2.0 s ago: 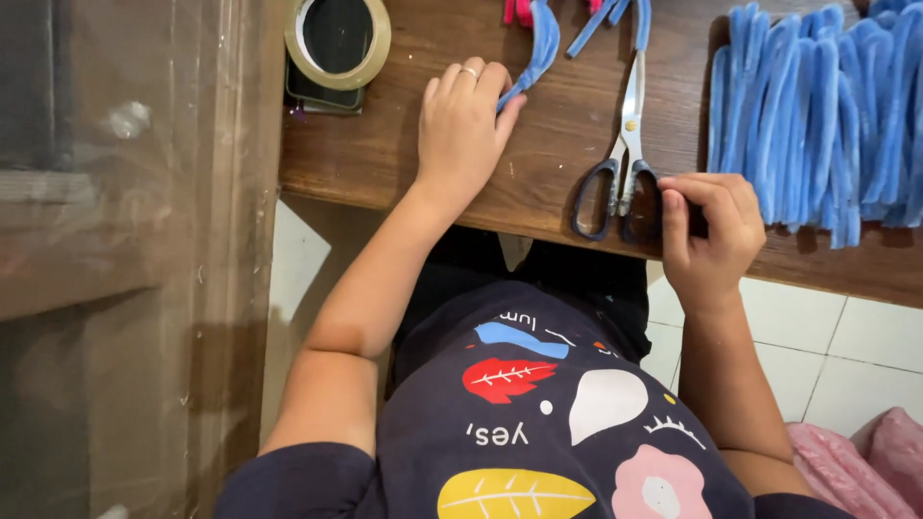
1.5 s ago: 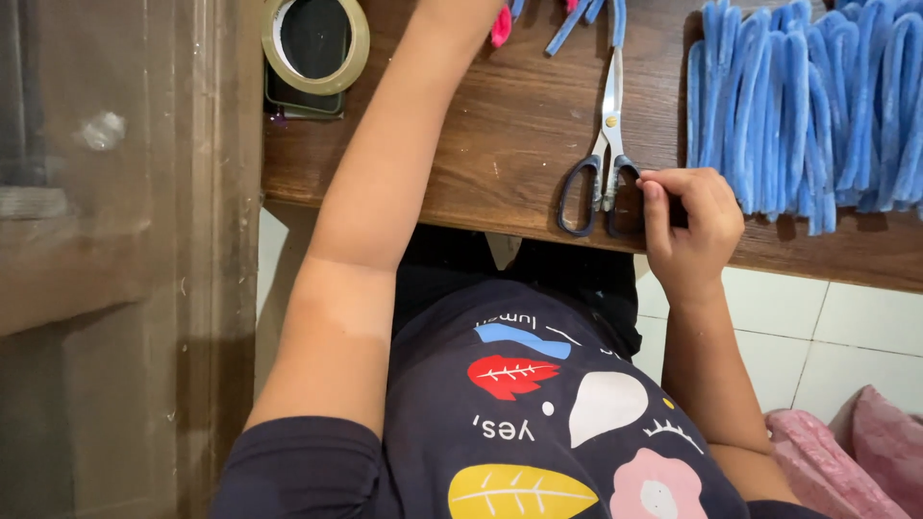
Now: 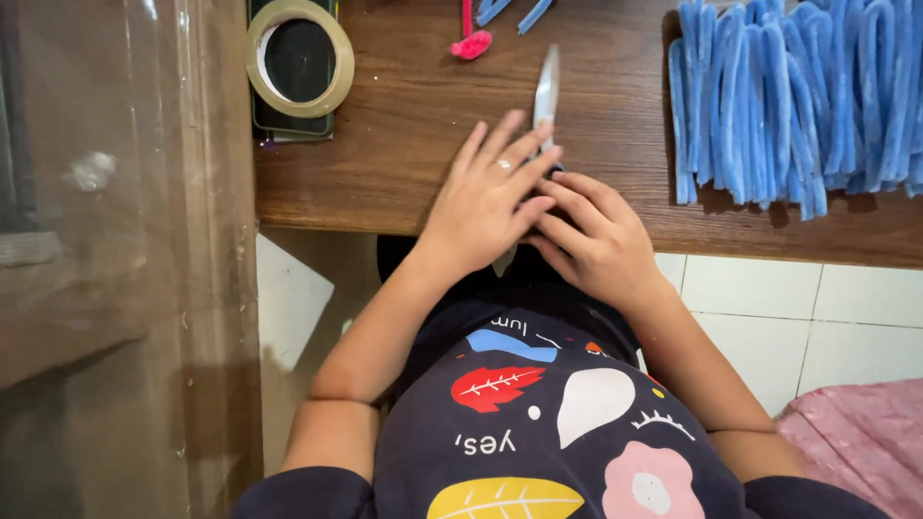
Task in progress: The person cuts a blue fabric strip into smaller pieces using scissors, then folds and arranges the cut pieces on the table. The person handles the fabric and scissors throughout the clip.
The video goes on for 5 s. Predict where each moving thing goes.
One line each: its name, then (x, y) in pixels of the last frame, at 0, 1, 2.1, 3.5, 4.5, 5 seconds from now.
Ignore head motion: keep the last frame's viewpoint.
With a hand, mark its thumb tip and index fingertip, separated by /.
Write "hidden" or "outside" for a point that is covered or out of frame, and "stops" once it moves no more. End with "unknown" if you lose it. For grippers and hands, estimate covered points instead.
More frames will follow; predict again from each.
black-handled scissors: (544, 133) (442, 112) stops
small bunch of fuzzy blue strips: hidden (617, 152) (570, 140) (570, 146) (577, 166) (572, 222)
left hand: (556, 201)/(559, 151) (615, 161)/(631, 128) (578, 139)/(600, 112) (582, 143)/(605, 118) (573, 153)/(599, 127) (581, 205)/(594, 217)
right hand: (534, 230)/(533, 213) (646, 183)/(648, 183) (827, 75)/outside (678, 139)/(686, 137) (593, 206)/(592, 204) (581, 192)/(603, 171)

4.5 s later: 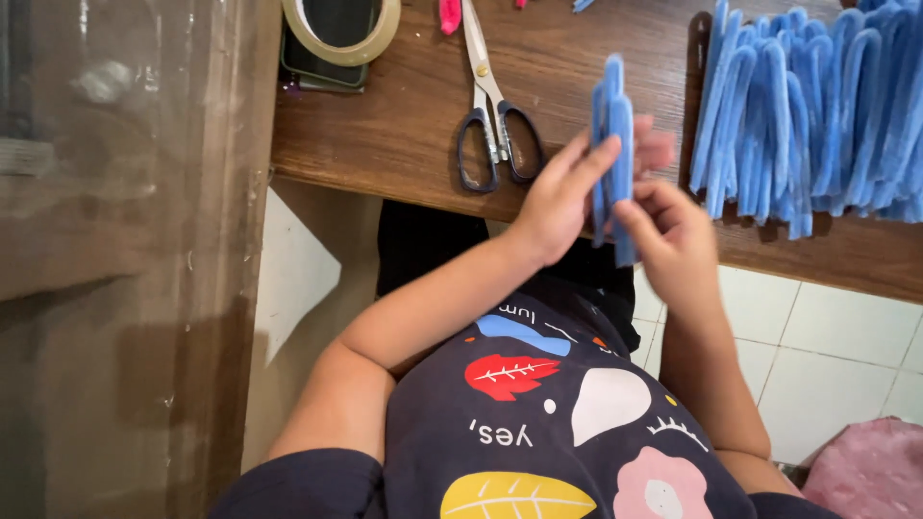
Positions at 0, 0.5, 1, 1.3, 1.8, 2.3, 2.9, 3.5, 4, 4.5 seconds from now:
black-handled scissors: (486, 82) (486, 82) (486, 82) (486, 82) (486, 82) (499, 120) (558, 152) stops
small bunch of fuzzy blue strips: (613, 159) (604, 214) (597, 229) (591, 224) (534, 208) (468, 209) (522, 198) (519, 199) stops
left hand: (615, 143)/(643, 121) (617, 197)/(626, 212) (599, 205)/(638, 214) (609, 214)/(625, 215) (547, 193)/(569, 200) (483, 195)/(504, 195) (540, 181)/(559, 163) (535, 187)/(551, 182) stops
right hand: (622, 201)/(620, 200) (620, 184)/(644, 165) (645, 176)/(660, 158) (631, 189)/(641, 176) (610, 157)/(602, 149) (545, 172)/(558, 172) (782, 132)/(799, 126) (831, 129)/(826, 120) (896, 130)/(891, 113) (826, 129)/(843, 118)

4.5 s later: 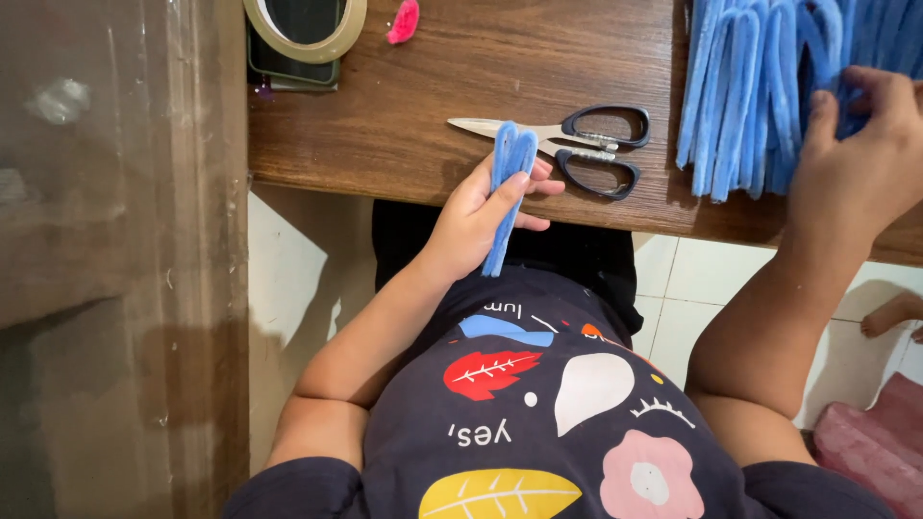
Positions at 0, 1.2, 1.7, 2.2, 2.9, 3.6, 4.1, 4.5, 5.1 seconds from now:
black-handled scissors: (545, 138) (545, 138) (545, 138) (545, 127) (551, 213) (560, 201) (559, 211) (569, 201) (568, 198)
small bunch of fuzzy blue strips: (508, 190) (510, 192) (540, 182) (482, 188) (471, 174) (522, 208) (522, 210) (527, 218) (531, 216)
folded fuzzy blue strip: hidden (864, 122) (574, 197) (504, 169) (481, 136) (539, 168) (537, 178) (546, 177) (546, 175)
left hand: (524, 176)/(544, 174) (527, 174)/(551, 177) (580, 189)/(574, 187) (530, 175)/(518, 192) (512, 167)/(501, 156) (534, 203)/(533, 197) stops
right hand: (832, 90)/(850, 76) (900, 88)/(891, 78) (591, 207)/(592, 192) (579, 164)/(599, 130) (619, 272)/(549, 254) (546, 309)/(540, 237) (595, 319)/(542, 194) (614, 309)/(547, 228) (596, 261)/(543, 236)

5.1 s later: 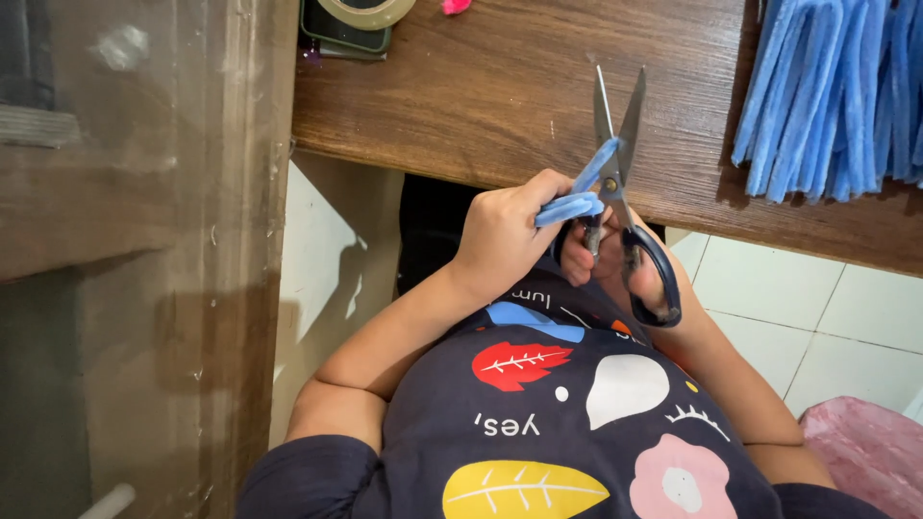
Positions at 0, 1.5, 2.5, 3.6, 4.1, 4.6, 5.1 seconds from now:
black-handled scissors: (611, 192) (591, 218) (615, 231) (610, 252) (615, 251) (629, 234) (624, 235)
small bunch of fuzzy blue strips: (565, 209) (526, 143) (574, 211) (531, 182) (526, 177) (571, 208) (511, 182)
folded fuzzy blue strip: (594, 166) (519, 122) stops
left hand: (571, 199)/(568, 197) (548, 148)/(559, 138) (567, 209)/(584, 180) (531, 154)/(565, 156) (542, 169)/(562, 168) (599, 215)/(607, 199) (522, 176)/(555, 172)
right hand: (632, 260)/(576, 231) (636, 279)/(566, 256) (652, 295)/(578, 266) (670, 336)/(577, 279) (669, 322)/(582, 261) (703, 312)/(583, 262) (689, 336)/(595, 286)

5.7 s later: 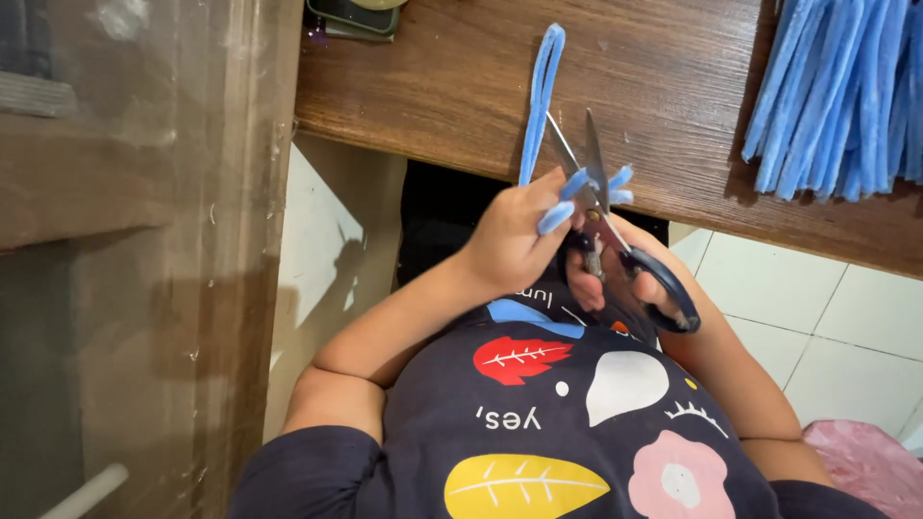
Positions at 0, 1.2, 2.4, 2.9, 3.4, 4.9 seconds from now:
black-handled scissors: (596, 219) (636, 221) (579, 247) (680, 130) (670, 72) (716, 52)
small bunch of fuzzy blue strips: (568, 202) (530, 175) (568, 221) (483, 153) (515, 32) (456, 59)
left hand: (572, 198)/(587, 202) (533, 178)/(561, 184) (562, 230)/(573, 207) (517, 174)/(485, 136) (512, 61)/(499, 21) (564, 142)/(568, 133)
right hand: (649, 299)/(567, 240) (693, 306)/(613, 251) (667, 318)/(560, 284) (685, 191)/(689, 168) (680, 132)/(717, 92) (636, 139)/(624, 118)

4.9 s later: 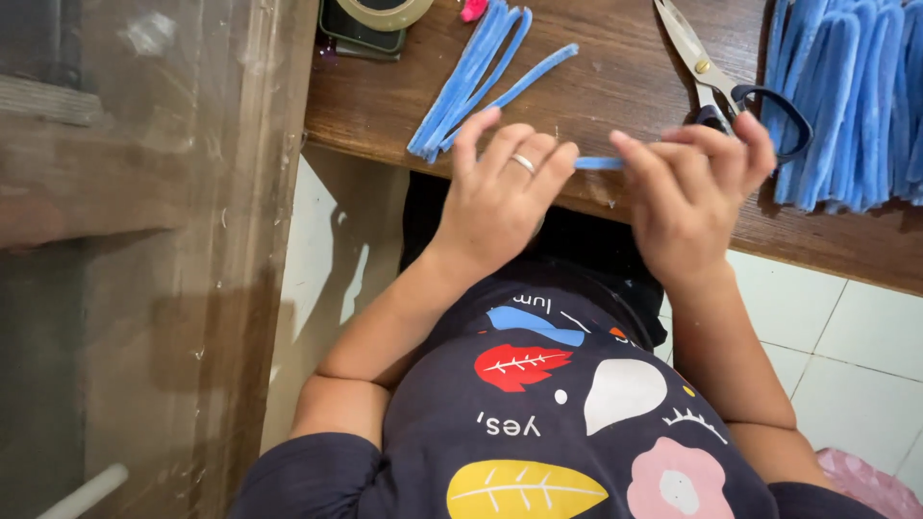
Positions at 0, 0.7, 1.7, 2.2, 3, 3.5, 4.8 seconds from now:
short fuzzy blue piece: (596, 163) (630, 197) (632, 218) (632, 214) (593, 115) stops
short fuzzy blue piece: (513, 91) (513, 91) (513, 91) (513, 91) (513, 91) (585, 177) (623, 212)
left hand: (563, 157)/(566, 150) (600, 219)/(619, 227) (615, 256)/(612, 274) (611, 251)/(600, 270) (506, 124)/(493, 111) (553, 163)/(558, 170) (604, 226)/(621, 226)
right hand: (631, 156)/(619, 137) (621, 233)/(612, 228) (664, 208)/(654, 209) (668, 194)/(652, 179) (658, 177)/(659, 161) (613, 181)/(609, 147) (631, 238)/(613, 233)

